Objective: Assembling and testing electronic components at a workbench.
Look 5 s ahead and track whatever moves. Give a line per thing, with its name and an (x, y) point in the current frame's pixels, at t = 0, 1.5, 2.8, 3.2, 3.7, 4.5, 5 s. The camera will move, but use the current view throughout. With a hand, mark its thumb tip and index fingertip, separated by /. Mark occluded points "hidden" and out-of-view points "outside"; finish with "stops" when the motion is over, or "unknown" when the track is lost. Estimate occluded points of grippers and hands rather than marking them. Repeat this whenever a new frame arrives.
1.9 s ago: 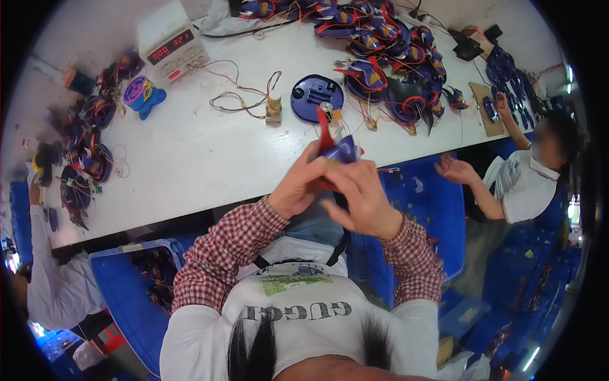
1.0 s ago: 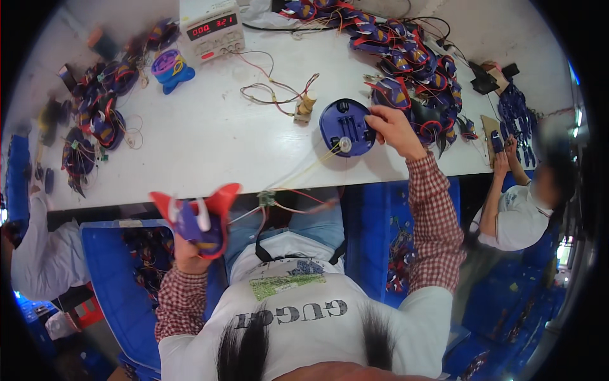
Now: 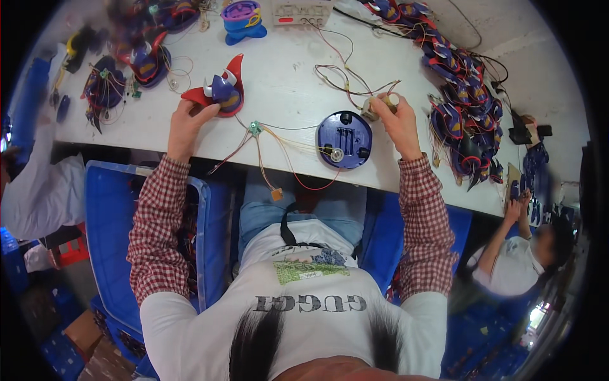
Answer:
wired battery test plug: (379, 106) (350, 144) (355, 138) stops
left hand: (216, 110)/(209, 99) (328, 121)/(325, 118) (273, 204)/(276, 209) (274, 209)/(270, 217) (260, 124)/(258, 115) (261, 122)/(259, 120) (261, 122)/(259, 121)
right hand: (379, 99)/(385, 94) (346, 153)/(348, 140) (281, 198)/(277, 190) (280, 200)/(277, 195) (278, 197)/(275, 195) (272, 194)/(268, 193) (271, 194)/(267, 193)

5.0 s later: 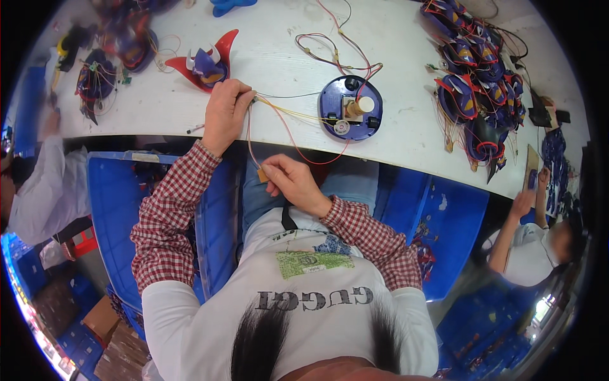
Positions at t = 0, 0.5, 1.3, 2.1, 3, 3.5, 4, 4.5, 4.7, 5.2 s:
small circuit board with wire harness: (252, 96) (250, 98) (261, 90) (265, 98) (258, 96) (258, 94) (260, 92) (269, 92) stops
left hand: (252, 95)/(249, 94) (239, 157)/(227, 138) (265, 158)/(271, 157) (245, 160)/(257, 155) (244, 160)/(242, 141) (245, 159)/(248, 145) (252, 161)/(256, 152) (254, 164)/(260, 154) (255, 166)/(261, 155) (259, 167)/(264, 157)
right hand: (267, 171)/(263, 170) (264, 175)/(260, 173) (340, 139)/(340, 128) (257, 96)/(257, 85) (252, 94)/(257, 89) (254, 94)/(255, 85) (342, 151)/(336, 136) (336, 150)/(332, 139) (324, 154)/(323, 143) (312, 144)/(304, 126)

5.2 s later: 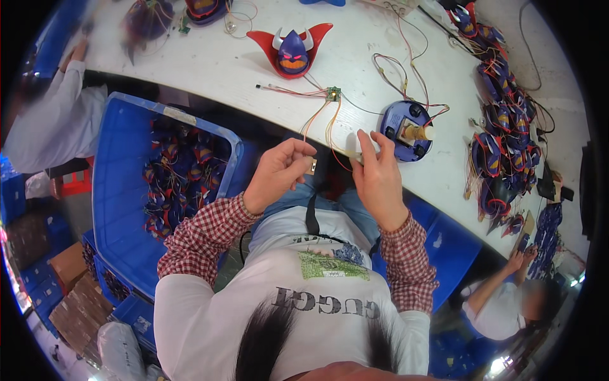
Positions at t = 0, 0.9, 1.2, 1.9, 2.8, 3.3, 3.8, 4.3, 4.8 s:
purple horned toy head with red collar: (292, 53) (292, 53) (292, 53) (292, 53) (292, 51) (302, 46) (417, 121) (389, 100) (112, 183)
round purple battery base: (406, 130) (406, 130) (406, 130) (405, 130) (406, 129) (406, 129) (405, 141) (385, 124) (142, 172)
wired battery test plug: (414, 132) (414, 132) (414, 132) (415, 133) (456, 113) stops
left hand: (306, 163)/(312, 155) (328, 150)/(333, 144) (327, 148)/(333, 142) (393, 161)/(403, 102) (303, 73)/(267, 48) (313, 62)/(283, 41) (402, 142)/(402, 102) (383, 135)/(376, 90) (123, 188)/(111, 164)

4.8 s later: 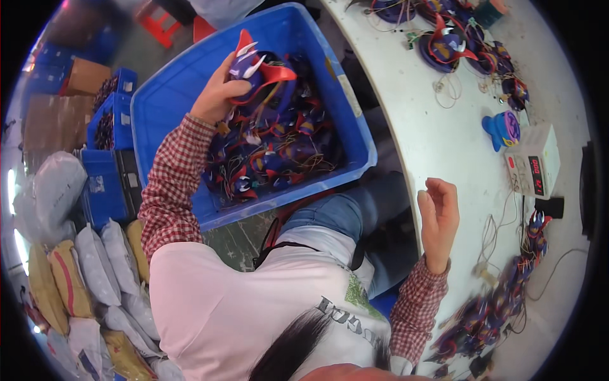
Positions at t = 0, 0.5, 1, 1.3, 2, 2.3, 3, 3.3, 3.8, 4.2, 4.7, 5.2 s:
purple horned toy head with red collar: (249, 72) (272, 140) hidden hidden hidden hidden hidden hidden hidden hidden hidden hidden
wired battery test plug: (486, 273) (486, 273) (486, 273) (486, 273) (486, 273) (486, 273) (486, 273) (486, 273) (486, 273) (486, 273) (489, 273) (471, 260)
purple horned toy head with red collar: (478, 313) (478, 313) (478, 313) (477, 316) (478, 306) (475, 310) (468, 284) (456, 144) (452, 141) (459, 135) (469, 153) (469, 153)
round purple battery base: hidden hidden (472, 313) (468, 313) (465, 311) (460, 308) (446, 313) (432, 295) (464, 268) (464, 250) stops
small circuit board with wire harness: hidden hidden hidden hidden hidden hidden (430, 301) (427, 219) (406, 168) (429, 167) stops
left hand: (249, 87)/(254, 54) (259, 148)/(265, 130) (389, 187)/(397, 179) (462, 321)/(478, 307) (472, 314)/(487, 294) (466, 311)/(490, 292) (453, 296)/(473, 276) (449, 173)/(462, 143) (447, 159)/(453, 132) (454, 156)/(450, 126) (471, 235)/(476, 217) (461, 230)/(468, 223)
right hand: (423, 195)/(430, 182) (397, 223)/(404, 215) (462, 329)/(467, 326) (464, 328)/(467, 325) (458, 317)/(464, 314) (453, 311)/(459, 310) (430, 331)/(435, 331) (421, 318)/(428, 319) (446, 262)/(449, 268) (453, 268)/(464, 271) (491, 270)/(493, 268) (469, 259)/(477, 262)

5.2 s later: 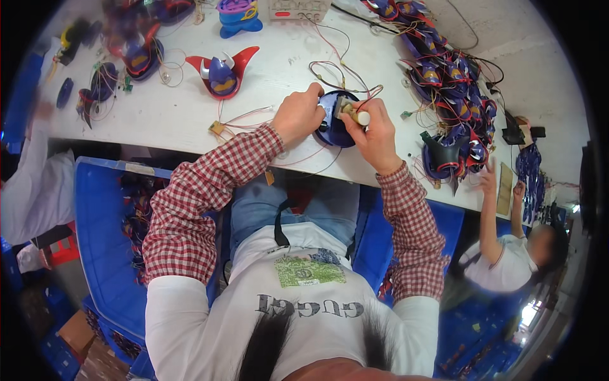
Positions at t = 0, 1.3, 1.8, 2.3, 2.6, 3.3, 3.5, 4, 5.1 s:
left hand: (316, 108)/(317, 94) (268, 177)/(277, 173) (251, 192)/(254, 178) (219, 124)/(213, 117) (220, 122)/(217, 120) (219, 122)/(217, 118) (217, 126)/(214, 121) (264, 177)/(272, 176) (271, 160)/(278, 159)
right hand: (348, 114)/(357, 107) (287, 192)/(283, 181) (288, 173)/(286, 159) (285, 152)/(286, 142) (283, 144)/(286, 139) (284, 144)/(287, 138) (284, 144)/(288, 138) (283, 144)/(286, 137) (297, 154)/(294, 142)

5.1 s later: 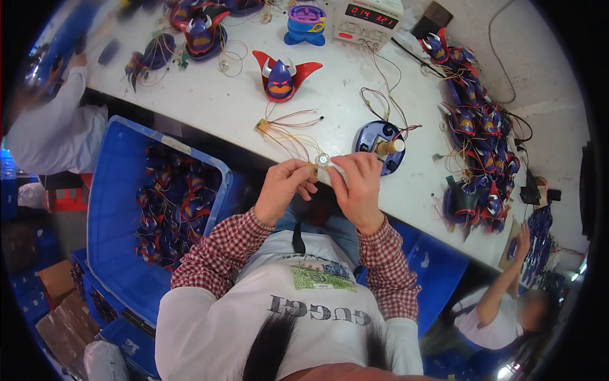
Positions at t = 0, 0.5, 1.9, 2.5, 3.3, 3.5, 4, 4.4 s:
wired battery test plug: (386, 148) (386, 148) (386, 148) (409, 153) (431, 145) (431, 145) hidden hidden
purple horned toy head with red collar: (280, 79) (280, 79) (280, 79) (280, 79) (282, 74) (274, 69) (379, 134) (358, 135)
round purple battery base: (380, 148) (380, 148) (380, 148) (381, 145) (380, 147) (380, 147) (379, 156) (356, 158)
small circuit board with wire harness: (264, 126) (264, 125) (265, 125) (265, 125) (263, 125) (273, 116) (348, 180) hidden
left hand: (309, 170)/(315, 171) (309, 170)/(314, 171) (313, 177)/(302, 150) (364, 165)/(370, 119) (288, 87)/(268, 70) (288, 80)/(282, 66) (371, 155)/(373, 126) (351, 166)/(343, 117)
right hand: (334, 170)/(335, 158) (321, 177)/(319, 169) (365, 171)/(382, 156) (408, 147)/(416, 143) (261, 138)/(265, 118) (277, 121)/(281, 113) (399, 148)/(403, 142) (375, 143)/(386, 124)

